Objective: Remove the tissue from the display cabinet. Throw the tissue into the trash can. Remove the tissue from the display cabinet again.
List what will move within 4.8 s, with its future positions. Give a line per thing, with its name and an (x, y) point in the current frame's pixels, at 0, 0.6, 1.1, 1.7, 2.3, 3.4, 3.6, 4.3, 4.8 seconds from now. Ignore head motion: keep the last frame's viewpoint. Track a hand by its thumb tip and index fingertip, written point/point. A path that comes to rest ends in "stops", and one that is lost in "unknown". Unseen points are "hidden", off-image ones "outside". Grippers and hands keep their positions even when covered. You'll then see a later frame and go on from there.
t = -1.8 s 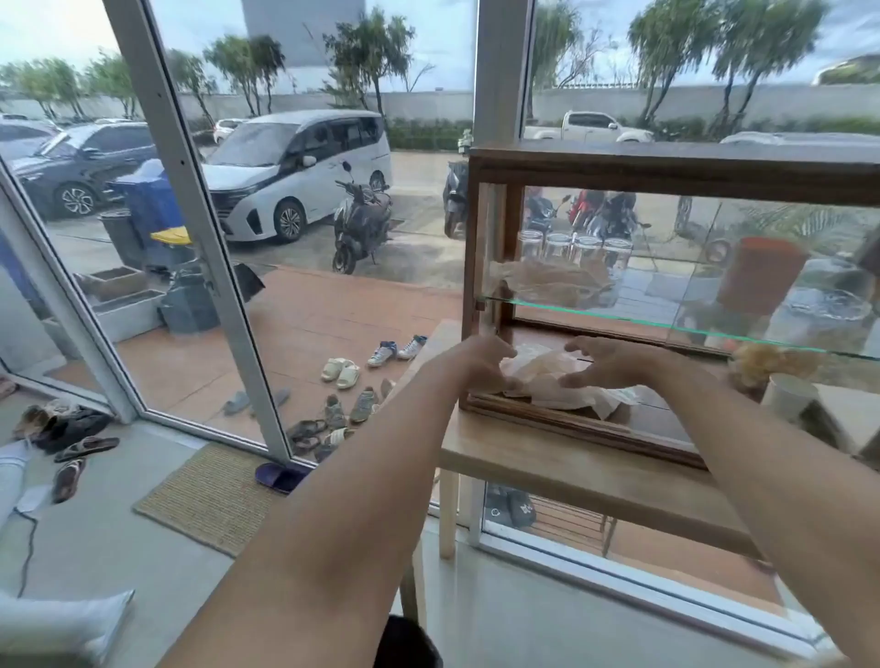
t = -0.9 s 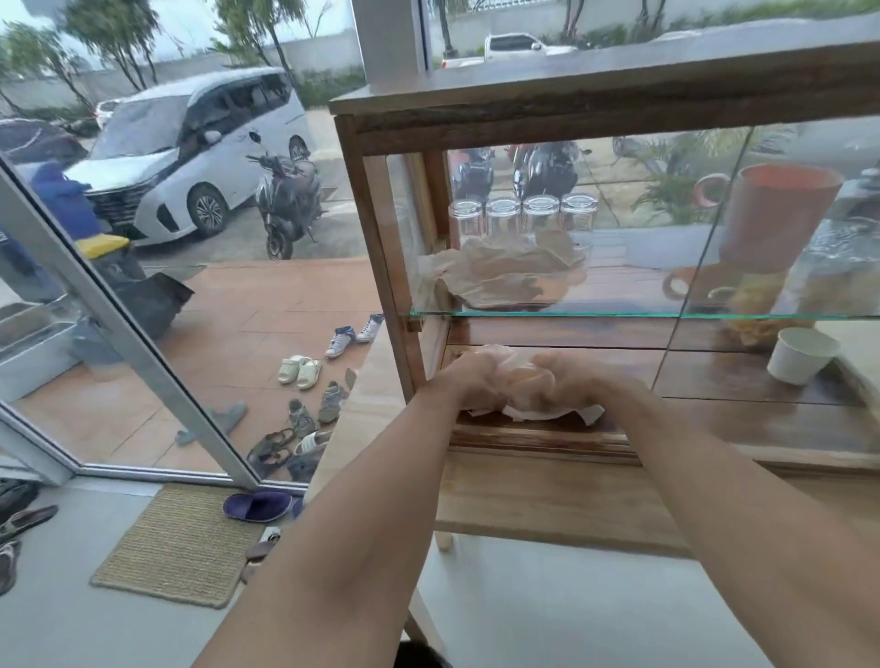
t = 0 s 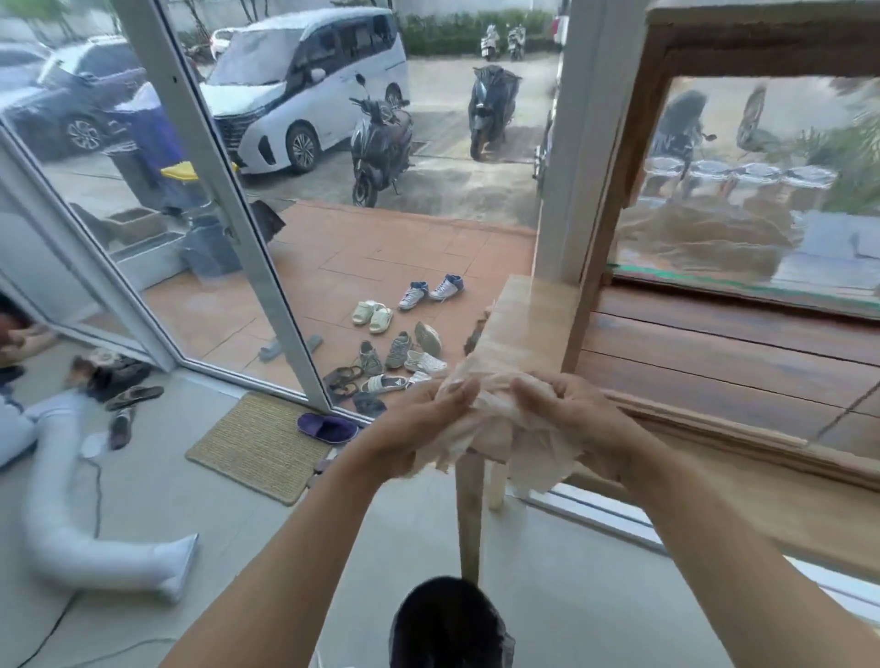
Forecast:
large crumpled white tissue: (498, 424) (394, 588) (452, 645) (424, 624) (432, 645) stops
smaller crumpled white tissue: (704, 241) (704, 241) (704, 241) (704, 241) (704, 241) (704, 241) (716, 229) (721, 277) (456, 406)
left hand: (480, 384)/(495, 406) (369, 563)/(378, 578) (427, 624)/(435, 636) (398, 602)/(391, 609) (337, 450)/(327, 436) (737, 235)/(711, 185) (710, 244)/(692, 190) (724, 263)/(720, 265) (452, 393)/(460, 397)
right hand: (511, 384)/(495, 393) (382, 547)/(386, 568) (441, 607)/(444, 629) (417, 589)/(430, 577) (359, 441)/(360, 416) (745, 232)/(751, 187) (724, 243)/(727, 200) (731, 268)/(725, 268) (470, 398)/(460, 391)

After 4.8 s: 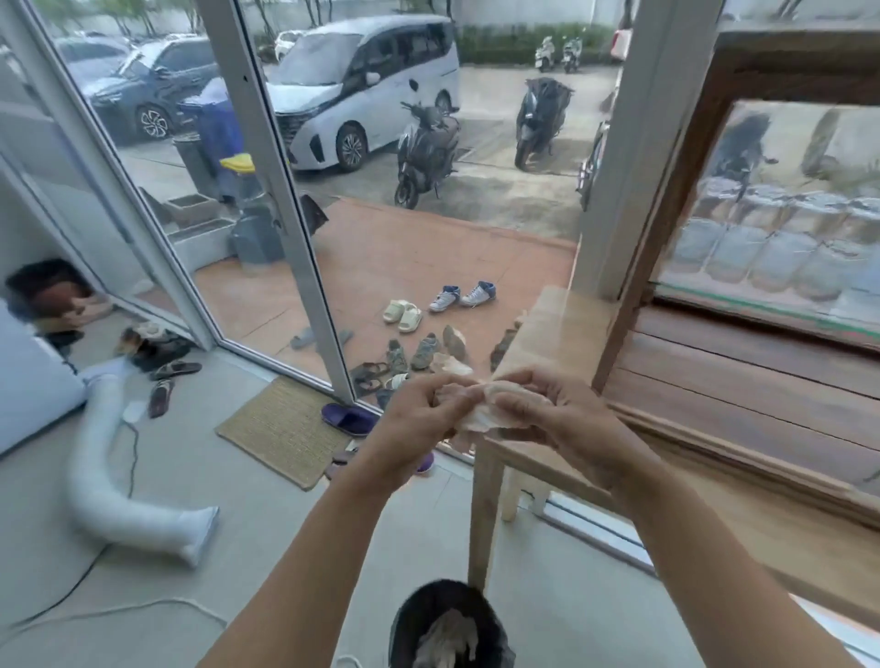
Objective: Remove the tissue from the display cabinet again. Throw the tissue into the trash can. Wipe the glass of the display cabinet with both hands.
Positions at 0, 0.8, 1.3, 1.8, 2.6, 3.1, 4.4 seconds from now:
smaller crumpled white tissue: (484, 408) (424, 626) (435, 627) (408, 615) hidden hidden hidden
left hand: (480, 394)/(488, 399) (413, 627)/(421, 626) (426, 628)/(426, 630) (366, 551)/(360, 542) (483, 297)/(480, 279) outside outside
right hand: (499, 401)/(489, 394) (427, 613)/(426, 618) (439, 623)/(453, 600) (404, 556)/(410, 538) (520, 308)/(535, 271) outside outside

